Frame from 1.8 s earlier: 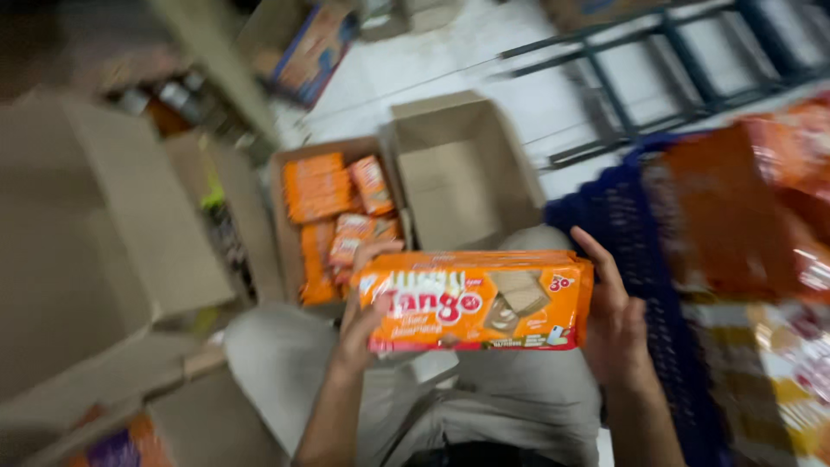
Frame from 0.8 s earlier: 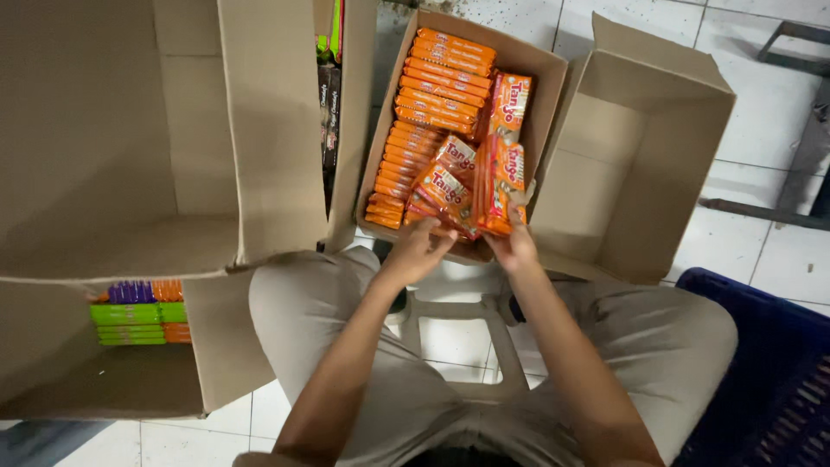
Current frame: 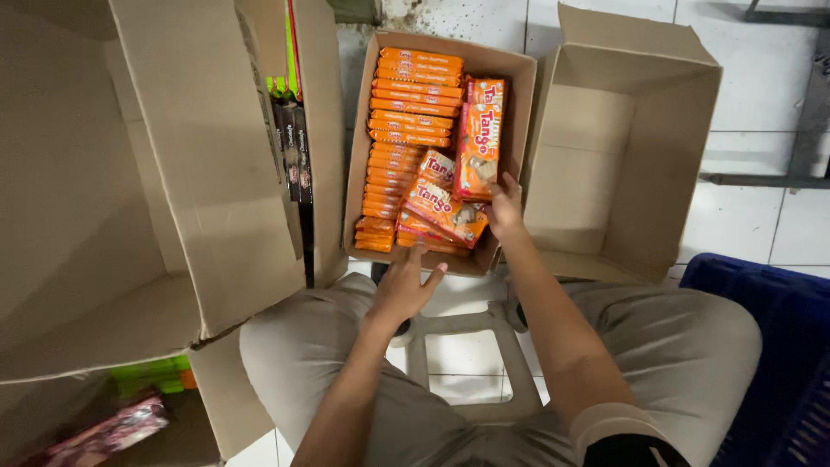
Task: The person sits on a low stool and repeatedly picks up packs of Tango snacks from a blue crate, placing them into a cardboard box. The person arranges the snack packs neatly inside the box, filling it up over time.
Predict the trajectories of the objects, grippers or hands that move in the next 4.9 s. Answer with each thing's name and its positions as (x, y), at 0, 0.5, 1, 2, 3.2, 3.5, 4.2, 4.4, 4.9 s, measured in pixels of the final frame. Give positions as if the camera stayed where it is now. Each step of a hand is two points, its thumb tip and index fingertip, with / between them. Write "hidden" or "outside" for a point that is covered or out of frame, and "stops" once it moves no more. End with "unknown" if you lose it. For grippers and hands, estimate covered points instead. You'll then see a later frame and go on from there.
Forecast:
stack of orange Tango wafer packs: (480, 150) (418, 203) (398, 183) stops
stack of orange Tango wafer packs: hidden hidden hidden hidden outside outside outside outside (441, 398)
left hand: (445, 272)/(427, 255) (424, 316)/(409, 306) (435, 294)/(422, 274) outside outside outside outside outside/(562, 426) (396, 377)/(380, 342)
right hand: (485, 183)/(507, 175) (422, 219)/(426, 215) (563, 271)/(552, 256) outside outside outside outside outside (549, 415)/(511, 314)

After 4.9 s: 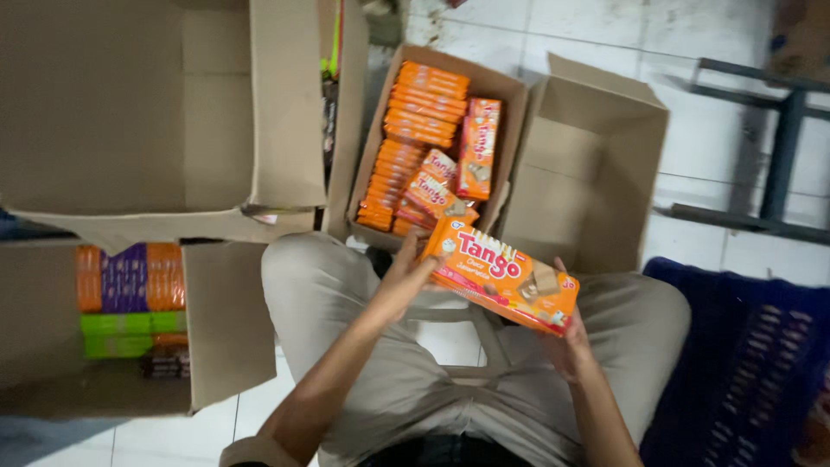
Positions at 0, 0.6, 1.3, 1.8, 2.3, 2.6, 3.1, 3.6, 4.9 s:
stack of orange Tango wafer packs: (501, 275) (458, 183) (479, 146) stops
stack of orange Tango wafer packs: (438, 201) (438, 201) (437, 202) (437, 198) (439, 213) (441, 223) (436, 224) (430, 226) (430, 229)
left hand: (447, 265)/(439, 238) (433, 186)/(422, 181) (441, 238)/(425, 217) (450, 260)/(433, 234) (452, 281)/(444, 280) (458, 245)/(452, 254) (448, 234)/(440, 240) (455, 267)/(462, 279) (459, 268)/(464, 280)
right hand: (578, 342)/(561, 270) (489, 204)/(493, 202) (483, 173)/(499, 182) (429, 232)/(434, 196) (428, 241)/(425, 198) (428, 256)/(429, 213) (408, 218)/(420, 201) (409, 190)/(409, 177) (438, 252)/(445, 217)

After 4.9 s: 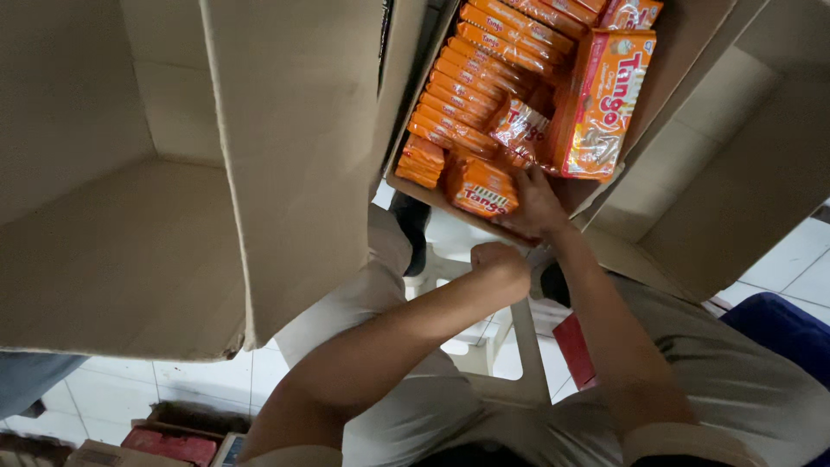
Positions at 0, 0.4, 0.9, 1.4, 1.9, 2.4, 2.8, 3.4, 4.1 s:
stack of orange Tango wafer packs: (603, 104) (603, 104) (603, 104) (603, 104) (603, 104) (603, 104) (603, 104) (605, 107) (485, 136)
stack of orange Tango wafer packs: (488, 192) (511, 191) stops
stack of orange Tango wafer packs: (520, 128) (496, 103) (551, 50) (501, 93) (504, 78) (500, 69) (501, 76) stops
left hand: (517, 268)/(520, 283) (509, 231)/(508, 242) (522, 142)/(519, 111) (531, 153)/(518, 126) (497, 101)/(494, 85) (471, 94)/(461, 81) (468, 90)/(461, 79) (485, 116)/(472, 113) (505, 127)/(464, 107)
right hand: (493, 231)/(511, 180) (491, 152)/(528, 108) (535, 97)/(608, 51) (493, 125)/(521, 79) (505, 109)/(516, 73) (502, 117)/(500, 92) (509, 205)/(518, 180) (559, 172)/(637, 140) (513, 192)/(551, 149)

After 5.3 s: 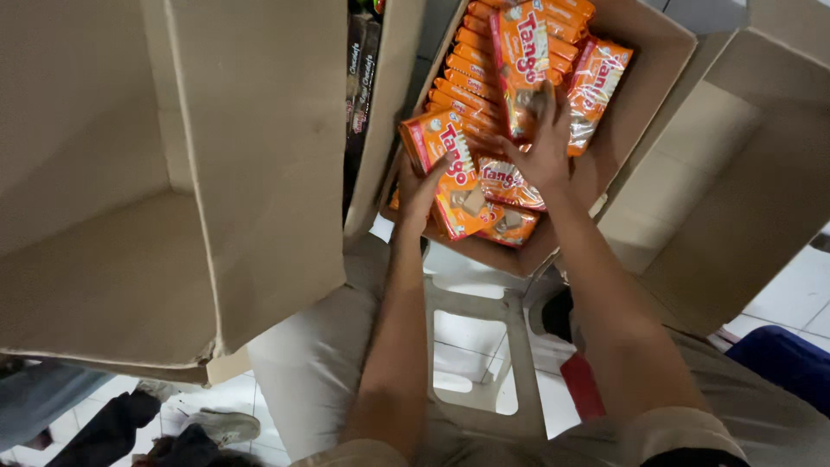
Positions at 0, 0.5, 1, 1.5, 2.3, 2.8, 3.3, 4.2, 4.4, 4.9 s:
stack of orange Tango wafer packs: (446, 173) (450, 178) (448, 172) (456, 179) (474, 181) (479, 184) (468, 184) (456, 149) (456, 148) (460, 158)
stack of orange Tango wafer packs: (510, 183) (510, 183) (507, 177) (625, 170) (605, 84) (599, 93) stops
left hand: (455, 162)/(429, 146) (466, 165)/(432, 153) (461, 160)/(427, 148) (465, 166)/(441, 158) (475, 164)/(456, 166) (469, 173)/(455, 171) (460, 176)/(433, 157) (432, 146)/(425, 144) (422, 146)/(421, 144) (471, 205)/(453, 181)
right hand: (507, 141)/(555, 85) (537, 191)/(533, 163) (506, 226)/(531, 177) (613, 189)/(660, 176) (581, 116)/(627, 86) (512, 229)/(523, 193) (503, 224)/(511, 182) (479, 193)/(502, 165) (509, 183)/(537, 176) (496, 156)/(555, 108)

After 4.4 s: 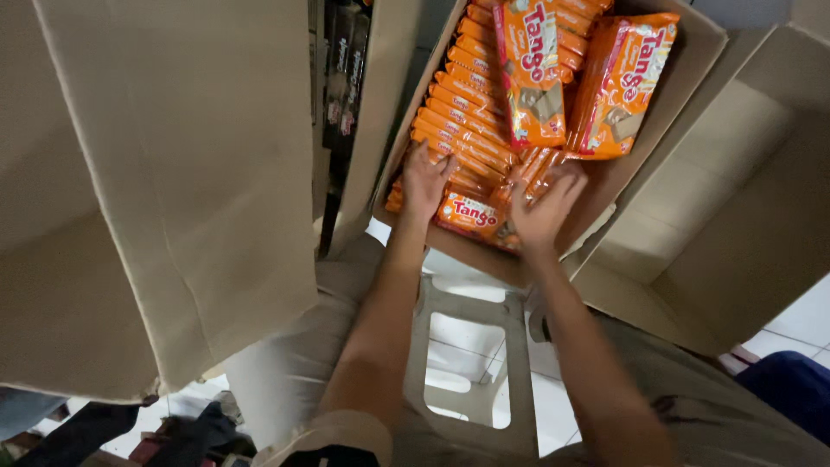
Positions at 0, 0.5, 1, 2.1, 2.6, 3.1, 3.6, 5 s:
stack of orange Tango wafer packs: (476, 217) (476, 217) (493, 229) (495, 208) (472, 198) (451, 180) (458, 183) (450, 191)
left hand: (426, 143)/(425, 140) (477, 205)/(459, 180) (483, 204)/(485, 184) (456, 219)/(470, 170) (439, 209)/(453, 169) (458, 214)/(447, 169) (468, 233)/(458, 175) (473, 221)/(460, 170)
right hand: (518, 186)/(548, 179) (505, 156)/(572, 105) (502, 243)/(529, 217) (513, 250)/(529, 211) (495, 242)/(516, 207) (474, 200)/(527, 178) (520, 232)/(534, 209) (494, 159)/(568, 87)

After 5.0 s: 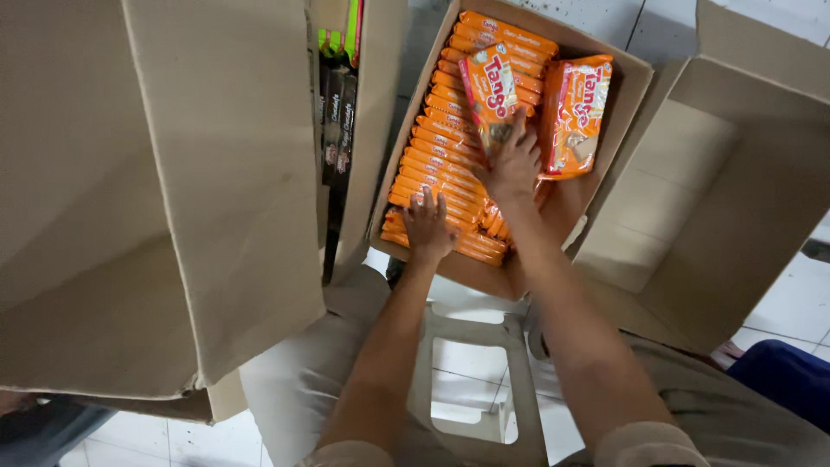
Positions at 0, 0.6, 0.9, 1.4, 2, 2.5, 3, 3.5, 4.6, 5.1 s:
stack of orange Tango wafer packs: (492, 100) (452, 123) (452, 123) (452, 123) (452, 123) (452, 123) (451, 126) (458, 116) stops
stack of orange Tango wafer packs: (575, 115) (575, 115) (574, 110) (500, 105) stops
left hand: (461, 238)/(445, 192) (460, 244)/(447, 193) (459, 244)/(443, 199) (457, 243)/(442, 201) (458, 241)/(441, 200) (457, 241)/(443, 199) (446, 241)/(435, 194) (474, 237)/(450, 209) (516, 278)/(496, 235) (479, 182)/(419, 159)
right hand: (473, 178)/(527, 111) (507, 153)/(556, 127) (541, 161)/(606, 116) (475, 147)/(517, 105) (519, 174)/(575, 141) (563, 163)/(592, 150) (432, 198)/(475, 155) (554, 271)/(612, 226) outside outside/(757, 463)

